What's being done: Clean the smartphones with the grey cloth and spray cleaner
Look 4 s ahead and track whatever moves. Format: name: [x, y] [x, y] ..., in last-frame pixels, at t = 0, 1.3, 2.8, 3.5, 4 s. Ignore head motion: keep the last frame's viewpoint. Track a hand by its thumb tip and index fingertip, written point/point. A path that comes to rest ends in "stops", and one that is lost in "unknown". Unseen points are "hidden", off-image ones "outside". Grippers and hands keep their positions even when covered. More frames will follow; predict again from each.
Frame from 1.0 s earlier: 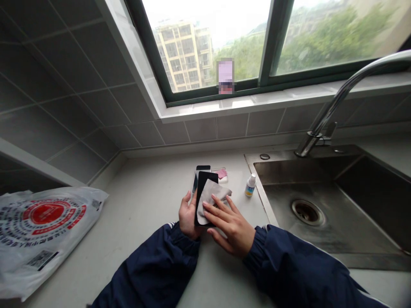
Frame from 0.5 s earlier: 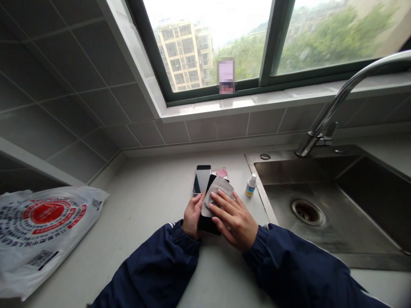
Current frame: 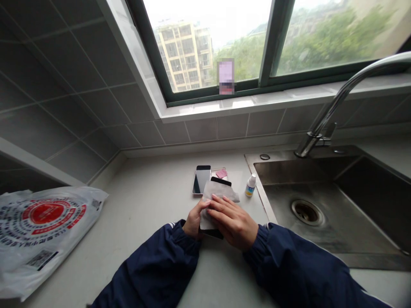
white-backed smartphone: [215, 208] [213, 205] [213, 206] [215, 208] [204, 204]
grey cleaning cloth: [217, 200] [215, 198] [210, 197] [213, 202] [206, 211]
left hand: [212, 200]/[220, 197] [209, 200]/[217, 195] [192, 190]/[215, 186] [193, 191]/[219, 189] [182, 189]/[206, 182]
right hand: [217, 219]/[208, 212] [215, 222]/[209, 212] [215, 220]/[210, 199] [212, 226]/[206, 202] [215, 225]/[202, 217]

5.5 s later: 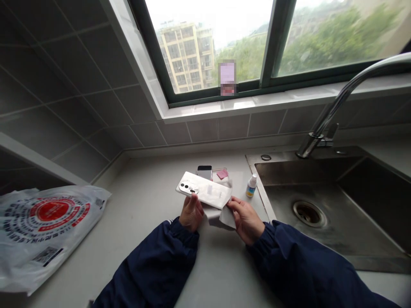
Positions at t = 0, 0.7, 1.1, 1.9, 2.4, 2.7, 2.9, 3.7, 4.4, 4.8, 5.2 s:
white-backed smartphone: [204, 190] [189, 198] [201, 207] [210, 222] [211, 229] [211, 230] [211, 228] [209, 219] [209, 221] [209, 220] [208, 218]
grey cleaning cloth: [222, 216] [226, 204] [202, 220] [209, 201] [210, 201] [209, 203] [210, 205] [205, 212] [207, 207] [208, 200] [206, 211]
left hand: [196, 191]/[202, 180] [173, 184]/[195, 182] [181, 186]/[212, 192] [201, 190]/[222, 194] [208, 201]/[218, 196] [207, 200]/[218, 195] unknown
right hand: [224, 201]/[218, 195] [228, 194]/[225, 194] [209, 243]/[198, 220] [210, 228]/[206, 202] [215, 220]/[211, 196] [213, 224]/[207, 200] [212, 228]/[204, 206] [209, 241]/[199, 218] [210, 236]/[200, 213] [213, 223]/[209, 198] [210, 236]/[201, 216]

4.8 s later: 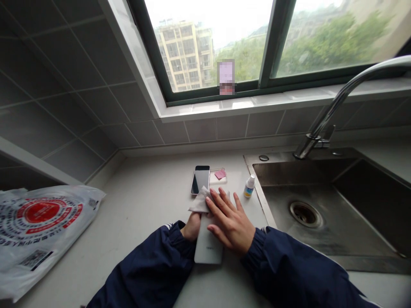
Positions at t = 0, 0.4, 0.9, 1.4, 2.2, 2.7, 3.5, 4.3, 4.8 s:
white-backed smartphone: [206, 221] [206, 219] [202, 213] [199, 209] [208, 225] [210, 234] [196, 209] [197, 211] [209, 223]
grey cleaning cloth: [206, 201] [203, 212] [205, 212] [204, 222] [208, 201] [208, 202] [202, 225] [201, 223] [205, 212]
right hand: [210, 224]/[206, 199] [207, 238]/[198, 217] [205, 242]/[198, 216] [203, 258]/[192, 234] [210, 227]/[208, 199] [211, 225]/[207, 199] [204, 254]/[192, 234] [201, 259]/[191, 230] [201, 253]/[197, 214]

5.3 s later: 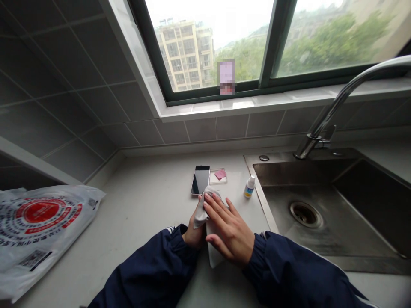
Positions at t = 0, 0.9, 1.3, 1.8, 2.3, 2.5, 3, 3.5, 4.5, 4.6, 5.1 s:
white-backed smartphone: [215, 231] [208, 222] [199, 211] [200, 212] [214, 234] [214, 235] [213, 231] [199, 207] stops
grey cleaning cloth: [205, 206] [210, 198] [206, 212] [206, 212] [211, 201] [210, 203] [208, 207] [201, 222] [203, 216] stops
left hand: [203, 203]/[214, 194] [198, 192]/[220, 188] [184, 189]/[210, 193] [187, 189]/[210, 191] [205, 197]/[220, 190] [205, 198]/[223, 193] [204, 200]/[220, 199] [180, 189]/[205, 189] [185, 190]/[209, 189] stops
right hand: [206, 238]/[204, 203] [211, 223]/[208, 199] [208, 234]/[200, 219] [208, 234]/[201, 215] [211, 223]/[210, 195] [211, 225]/[208, 197] [208, 232]/[201, 208] [204, 244]/[193, 230] [201, 245]/[193, 223] [199, 249]/[191, 228] [200, 247]/[191, 225]

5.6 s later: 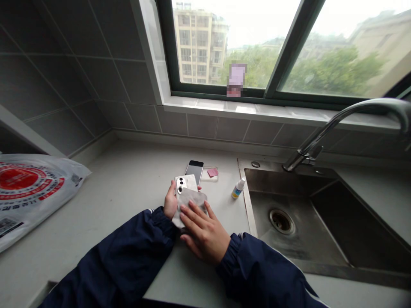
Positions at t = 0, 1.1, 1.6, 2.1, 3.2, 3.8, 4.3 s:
white-backed smartphone: [189, 201] [185, 198] [185, 196] [201, 187] [213, 184] [208, 180] [209, 178]
grey cleaning cloth: [190, 208] [196, 205] [198, 208] [207, 226] [211, 213] stops
left hand: [176, 182]/[201, 185] [170, 181]/[195, 180] [168, 178]/[194, 182] [194, 188]/[197, 177] [182, 179]/[182, 175] [192, 177]/[185, 166] [193, 179]/[186, 171]
right hand: [185, 236]/[179, 215] [191, 227]/[189, 209] [201, 220]/[191, 208] [206, 204]/[208, 209] [216, 196]/[219, 197] [210, 193]/[213, 190] [213, 195]/[218, 187]

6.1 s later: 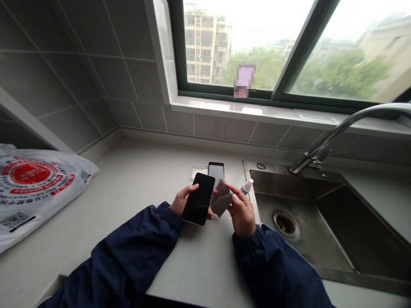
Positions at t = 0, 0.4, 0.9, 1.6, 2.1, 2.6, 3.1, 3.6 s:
grey cleaning cloth: [222, 199] [218, 191] [216, 194] [218, 194] [214, 192] [218, 195] [217, 198] [226, 193]
black-fronted smartphone with pinkish edge: [199, 198] [195, 194] [194, 196] [192, 195] [190, 192] [191, 195] [190, 188] [193, 194]
left hand: [197, 185]/[218, 193] [192, 183]/[213, 187] [191, 183]/[214, 189] [188, 180]/[213, 187] [185, 177]/[208, 185] [184, 179]/[209, 185] [187, 175]/[207, 181] [188, 173]/[212, 188]
right hand: [233, 195]/[227, 185] [227, 194]/[230, 184] [222, 196]/[223, 201] [226, 196]/[229, 199] [226, 192]/[224, 192] [222, 196]/[222, 193] [223, 199]/[215, 191] [235, 187]/[230, 183]

